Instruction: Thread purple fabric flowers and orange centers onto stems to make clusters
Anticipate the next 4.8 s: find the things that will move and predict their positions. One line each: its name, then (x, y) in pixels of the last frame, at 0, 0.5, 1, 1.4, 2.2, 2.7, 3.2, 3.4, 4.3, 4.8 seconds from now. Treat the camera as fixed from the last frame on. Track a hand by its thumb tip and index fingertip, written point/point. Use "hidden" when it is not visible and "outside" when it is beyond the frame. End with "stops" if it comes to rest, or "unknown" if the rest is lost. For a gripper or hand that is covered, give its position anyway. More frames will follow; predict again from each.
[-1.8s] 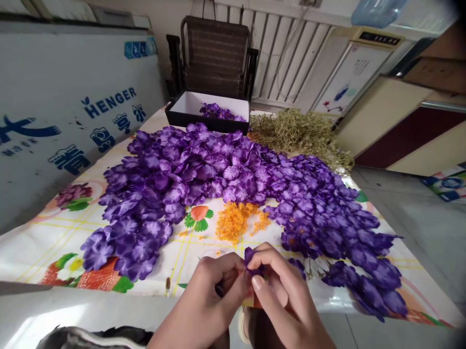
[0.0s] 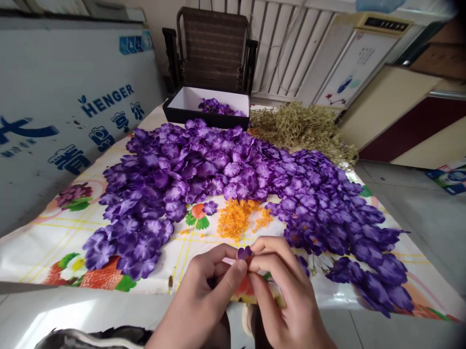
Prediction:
small purple flower with orange center: (245, 255) (236, 255) (281, 255) (300, 261) (272, 261) (292, 318) (311, 268) (296, 267) (287, 265) (287, 262)
purple fabric petal layer: (222, 280) (203, 275) (243, 278) (261, 279) (243, 264) (234, 256) (271, 245) (261, 251) (282, 273) (286, 265)
left hand: (249, 258)/(250, 272) (240, 255)/(244, 266) (275, 262)/(284, 256) (293, 268)/(301, 273) (245, 232)/(254, 252) (231, 221)/(255, 221) (261, 234)/(271, 236) (264, 242)/(266, 256) (287, 266)/(286, 279) (286, 269)/(293, 271)
right hand: (257, 274)/(246, 280) (244, 271)/(233, 281) (287, 270)/(283, 279) (303, 271)/(314, 286) (278, 258)/(275, 265) (291, 299)/(275, 298) (302, 260)/(286, 261) (299, 255)/(287, 259) (297, 260)/(289, 268) (294, 262)/(291, 251)

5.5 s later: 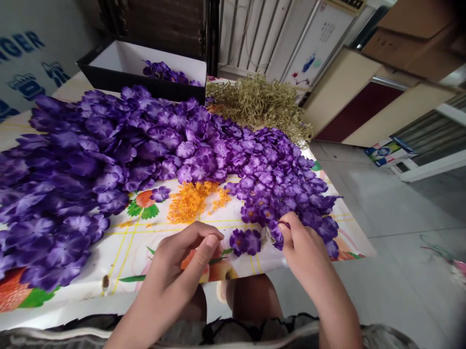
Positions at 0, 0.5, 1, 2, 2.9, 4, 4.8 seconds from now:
small purple flower with orange center: (284, 227) (275, 253) (222, 260) (226, 274) (225, 268) (237, 261) (236, 282)
green branched stem with purple blossoms: (272, 236) (242, 273) (204, 302) (187, 312) (199, 314) (211, 289) (218, 294)
left hand: (217, 237)/(222, 255) (221, 246)/(226, 235) (193, 281)/(193, 284) (214, 253)/(217, 258) (219, 273)/(214, 287) (212, 262)/(217, 275) (217, 272)/(214, 287)
right hand: (286, 225)/(281, 229) (279, 237)/(268, 244) (221, 253)/(218, 253) (233, 263)/(232, 269) (205, 301)/(212, 248) (230, 262)/(239, 265) (223, 278)/(236, 294)

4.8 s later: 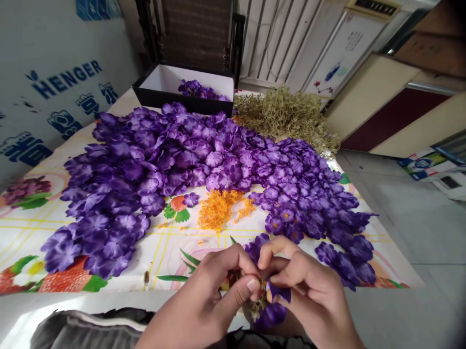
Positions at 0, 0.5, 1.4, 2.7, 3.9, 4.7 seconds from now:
small purple flower with orange center: (279, 291) (257, 294) (290, 293) (244, 285) (261, 239) (271, 258)
green branched stem with purple blossoms: (258, 301) (238, 304) (269, 309) (232, 261) (248, 258) (263, 261)
left hand: (259, 278)/(255, 293) (241, 280)/(233, 297) (261, 292)/(268, 297) (203, 246)/(216, 264) (241, 263)/(250, 247) (269, 254)/(246, 248)
right hand: (265, 285)/(281, 303) (244, 286)/(267, 307) (287, 287)/(285, 294) (247, 276)/(247, 249) (252, 256)/(250, 248) (271, 268)/(258, 253)

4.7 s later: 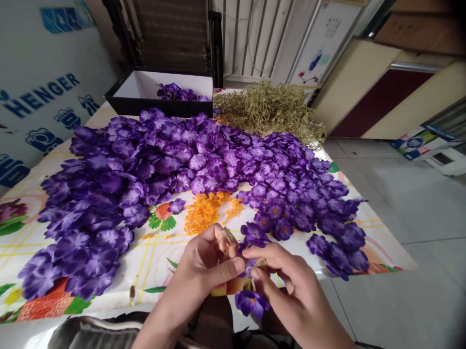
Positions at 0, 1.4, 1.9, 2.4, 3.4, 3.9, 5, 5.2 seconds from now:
green branched stem with purple blossoms: (244, 267) (204, 255) (216, 265) (225, 294) (208, 308) (213, 298) (199, 311) (202, 310)
purple flower with orange center: (264, 221) (264, 221) (264, 221) (264, 225) (233, 298) (231, 264) (217, 270) (217, 274)
left hand: (248, 259)/(226, 255) (198, 267)/(201, 248) (210, 267)/(219, 272) (229, 287)/(228, 305) (226, 291)/(230, 295) (234, 274)/(227, 280) (208, 274)/(203, 294) (210, 277)/(206, 296)
right hand: (254, 272)/(239, 258) (216, 262)/(214, 265) (266, 229)/(262, 225) (266, 224)/(255, 220) (223, 307)/(236, 301) (221, 286)/(220, 261) (210, 276)/(233, 291) (211, 280)/(236, 291)

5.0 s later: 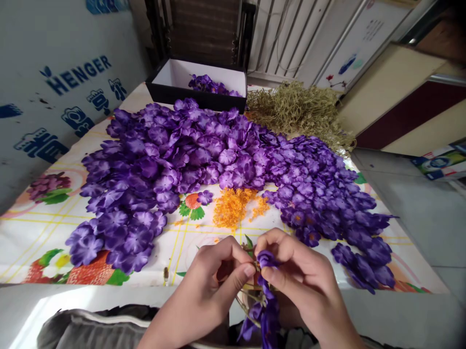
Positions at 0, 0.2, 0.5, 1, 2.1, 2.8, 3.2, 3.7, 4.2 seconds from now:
green branched stem with purple blossoms: (251, 296) (253, 296) (255, 300) (251, 272) (268, 252) (262, 263) (268, 273) (273, 281) (269, 279)
purple flower with orange center: (267, 261) (267, 264) (266, 268) (251, 268) (272, 274) (264, 277) hidden hidden hidden
purple flower with orange center: (309, 236) (309, 236) (309, 236) (309, 236) (309, 236) (309, 236) (305, 227) (301, 220) (305, 212)
left hand: (256, 263)/(249, 281) (256, 267)/(250, 284) (259, 270)/(250, 286) (249, 259)/(242, 273) (260, 252)/(273, 250) (262, 247)/(269, 248) (271, 266)/(272, 279) (267, 282)/(271, 295) (271, 263)/(271, 290)
right hand: (261, 266)/(285, 283) (263, 269)/(288, 283) (259, 272)/(279, 283) (275, 245)/(262, 230) (280, 252)/(280, 245) (272, 246)/(266, 241) (299, 215)/(291, 212) (295, 217)/(291, 215) (295, 208)/(299, 203)

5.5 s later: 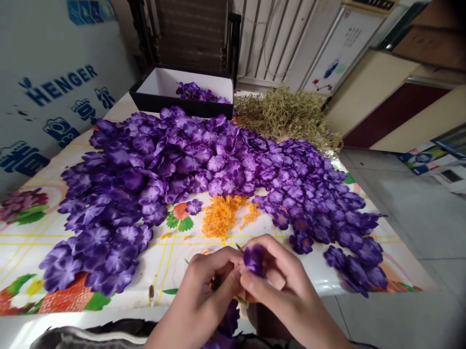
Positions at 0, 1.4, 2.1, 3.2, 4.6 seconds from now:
green branched stem with purple blossoms: (237, 299) (253, 287) (249, 274) (243, 281) (257, 279)
purple flower with orange center: (254, 259) (268, 271) (239, 235) (218, 292) hidden
left hand: (255, 270)/(258, 278) (250, 273)/(253, 286) (240, 240)/(237, 256) (223, 260)/(210, 289) (256, 264)/(259, 282)
right hand: (239, 283)/(243, 263) (255, 277)/(267, 282) (277, 241)/(251, 247) (272, 268)/(262, 281) (285, 215)/(283, 207)

